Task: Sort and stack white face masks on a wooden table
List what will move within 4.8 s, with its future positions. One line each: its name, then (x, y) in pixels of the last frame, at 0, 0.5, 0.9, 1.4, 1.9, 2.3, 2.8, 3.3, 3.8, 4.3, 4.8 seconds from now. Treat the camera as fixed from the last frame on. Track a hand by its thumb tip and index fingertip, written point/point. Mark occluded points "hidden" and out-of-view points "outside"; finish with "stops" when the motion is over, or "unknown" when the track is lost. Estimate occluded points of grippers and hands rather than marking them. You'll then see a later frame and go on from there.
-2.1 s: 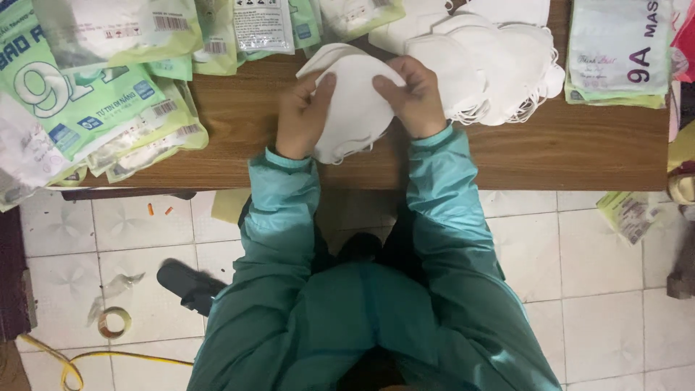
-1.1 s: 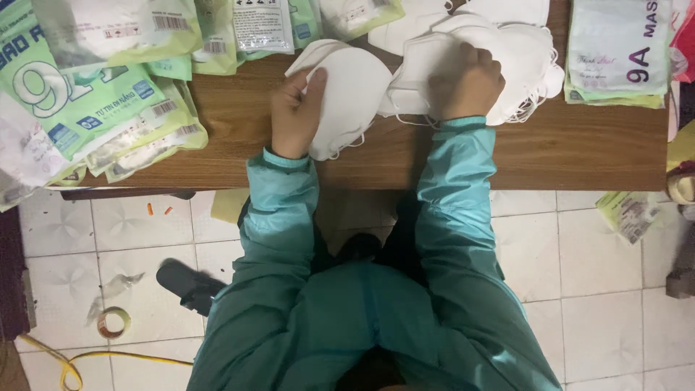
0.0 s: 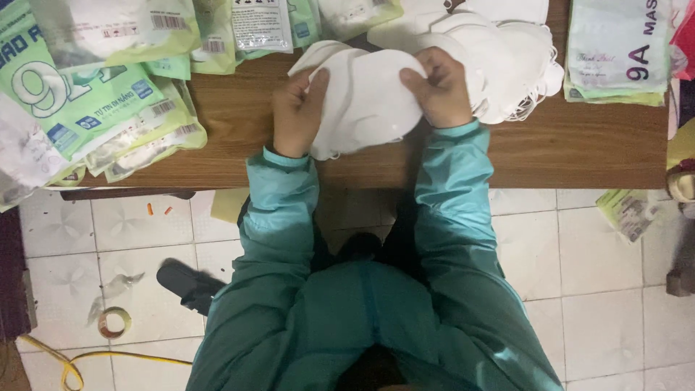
stack of white face masks: (332, 96) (338, 96) (336, 92) (337, 92) (338, 92) (337, 92) (337, 93) (328, 91) (333, 79) (333, 88) (337, 104)
white folded face mask: (380, 98) (355, 98) (345, 94) (345, 94) (346, 95) (345, 94) hidden hidden hidden hidden hidden
white folded face mask: hidden hidden (421, 73) (421, 73) (422, 73) (421, 72) (390, 96) (332, 93) hidden hidden hidden
left hand: (324, 72)/(335, 74) (329, 74)/(339, 66) (314, 68)/(325, 60) (316, 68)/(326, 61) (318, 69)/(328, 60) (316, 69)/(325, 59) (326, 68)/(336, 70) (302, 62)/(290, 39) (288, 58)/(298, 56) (288, 61)/(312, 61) (323, 71)/(314, 50)
right hand: (402, 69)/(414, 70) (394, 71)/(397, 60) (449, 81)/(462, 65) (448, 82)/(465, 46) (447, 81)/(468, 42) (453, 72)/(460, 56) (419, 71)/(420, 63) (371, 112)/(357, 52) (330, 111)/(346, 74) (337, 104)/(346, 91) (346, 89)/(351, 66)

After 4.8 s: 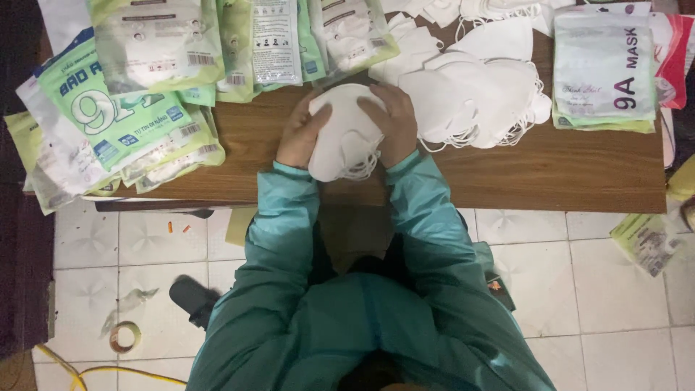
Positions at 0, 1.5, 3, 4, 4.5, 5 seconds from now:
left hand: (334, 101)/(327, 85) (316, 78)/(342, 98) (316, 82)/(347, 88) (319, 82)/(348, 89) (320, 80)/(353, 82) (320, 80)/(347, 83)
right hand: (354, 117)/(358, 97) (370, 129)/(361, 114) (371, 119)/(365, 119) (371, 119)/(365, 112) (371, 117)/(376, 86) (362, 126)/(359, 109)

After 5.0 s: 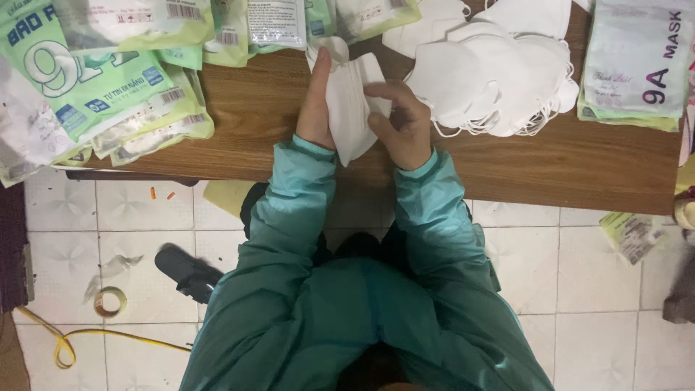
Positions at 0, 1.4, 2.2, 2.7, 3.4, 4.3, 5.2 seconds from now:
stack of white face masks: (354, 103) (354, 103) (355, 104) (357, 104) (359, 88) (283, 59) (278, 55)
white 9A MASK plastic bag: (636, 56) (636, 56) (636, 56) (636, 56) (636, 56) (650, 73) (658, 29)
left hand: (324, 50)/(355, 53) (328, 53)/(374, 57) (331, 54)/(370, 63) (328, 52)/(358, 55) (376, 114)/(326, 35) (309, 93)/(300, 70) (301, 87)/(297, 54)
right hand: (370, 111)/(368, 89) (376, 105)/(368, 86) (380, 107)/(370, 93) (387, 98)/(382, 72) (384, 107)/(398, 85) (586, 109)/(607, 98) (628, 59)/(617, 60)

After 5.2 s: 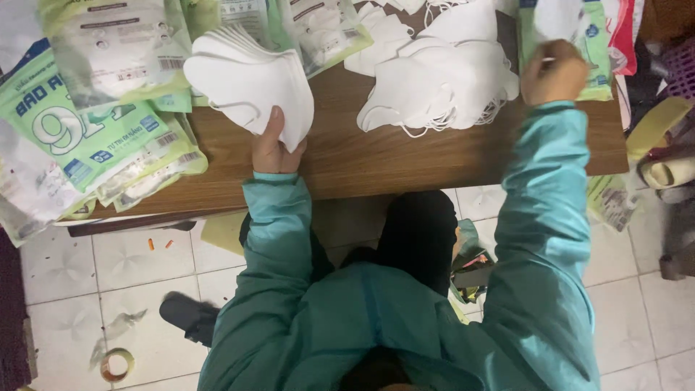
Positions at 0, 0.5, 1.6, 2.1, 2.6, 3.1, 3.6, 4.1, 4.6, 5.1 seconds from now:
stack of white face masks: (254, 87) (244, 97) (430, 81) (421, 89) (405, 129) (357, 159) (338, 172) (346, 164) (356, 168) (351, 176)
white 9A MASK plastic bag: (557, 20) (354, 120) (314, 140) (297, 150) (270, 153) (264, 159) (268, 162) (262, 177) stops
left hand: (277, 109)/(269, 84) (269, 122)/(266, 99) (333, 158)/(325, 136) (375, 152)/(338, 113) (311, 144)/(314, 133) (307, 135)/(308, 134) (318, 146)/(314, 149) (305, 148)/(307, 143) (307, 147)/(306, 140) (307, 149)/(305, 138)
right hand: (542, 46)/(534, 48) (309, 101)/(308, 101) (435, 84)/(439, 62) (430, 96)/(432, 72) (422, 140)/(412, 101) (397, 169)/(383, 155) (341, 170)/(334, 155) (356, 150)/(343, 128) (372, 153)/(356, 134) (364, 163)/(352, 149)

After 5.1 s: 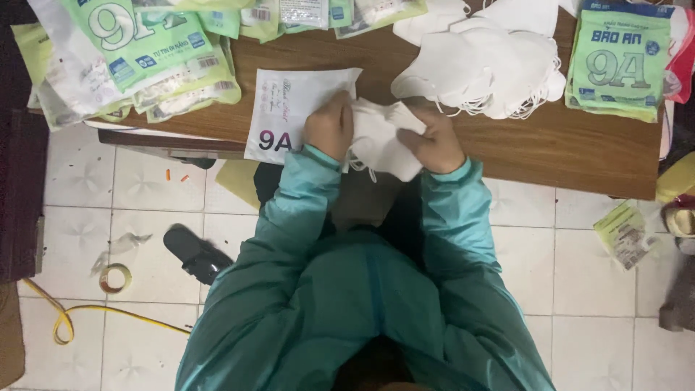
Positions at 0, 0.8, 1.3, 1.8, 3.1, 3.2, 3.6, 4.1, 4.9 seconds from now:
stack of white face masks: (383, 137) (363, 132) (349, 128) hidden hidden hidden hidden hidden hidden
white 9A MASK plastic bag: (300, 116) (308, 120) (302, 123) (303, 131) (329, 123) (338, 136) (356, 143) (385, 64) outside
left hand: (345, 104)/(345, 93) (355, 111)/(353, 104) (334, 106)/(343, 109) (352, 117)/(352, 117) (393, 147)/(396, 120) (383, 134)/(373, 101) (349, 108)/(342, 108) (327, 66)/(328, 63) (369, 110)/(365, 123)
right hand: (399, 127)/(390, 110) (376, 130)/(374, 106) (360, 146)/(351, 118) (354, 136)/(360, 129) (361, 157)/(361, 144) (364, 157)/(364, 145) (403, 106)/(409, 95) (407, 80)/(415, 72) outside

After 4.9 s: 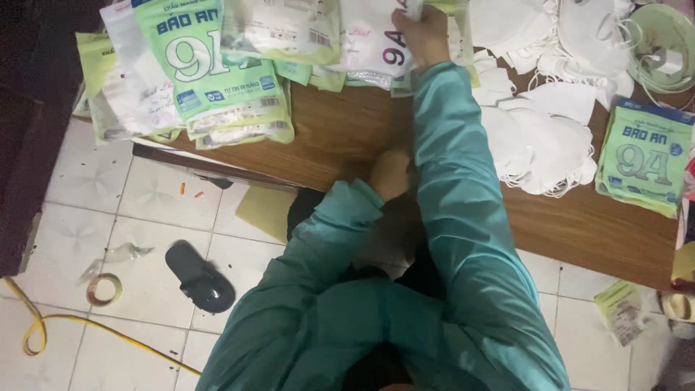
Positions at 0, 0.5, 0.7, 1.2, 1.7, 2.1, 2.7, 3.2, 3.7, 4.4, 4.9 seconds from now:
white 9A MASK plastic bag: (375, 33) (383, 59) stops
white folded face mask: hidden (482, 126) (482, 126) (477, 140) (441, 150) (437, 146) (433, 143) (439, 137) (434, 136) (433, 124) (418, 148)
white folded face mask: hidden hidden hidden hidden hidden (514, 148) (510, 152) (487, 157) (485, 157) (474, 157) (439, 157)
left hand: (415, 165)/(409, 177) (416, 139)/(417, 132) (422, 110)/(426, 108) (424, 117)/(427, 114) (424, 126)/(431, 124) (416, 123)/(426, 118) (418, 121)/(426, 116) (419, 112)/(427, 113) (417, 114)/(425, 114) (417, 115)/(425, 109) (429, 129)/(435, 125)
right hand: (395, 12)/(399, 19) (524, 93)/(537, 79) (511, 131)/(532, 113) (502, 129)/(507, 124) (511, 145)/(508, 137) (498, 145)/(549, 120) (532, 145)/(542, 127) (525, 147)/(518, 140) (500, 147)/(516, 137) (510, 137)/(516, 136) (460, 135)/(465, 138)

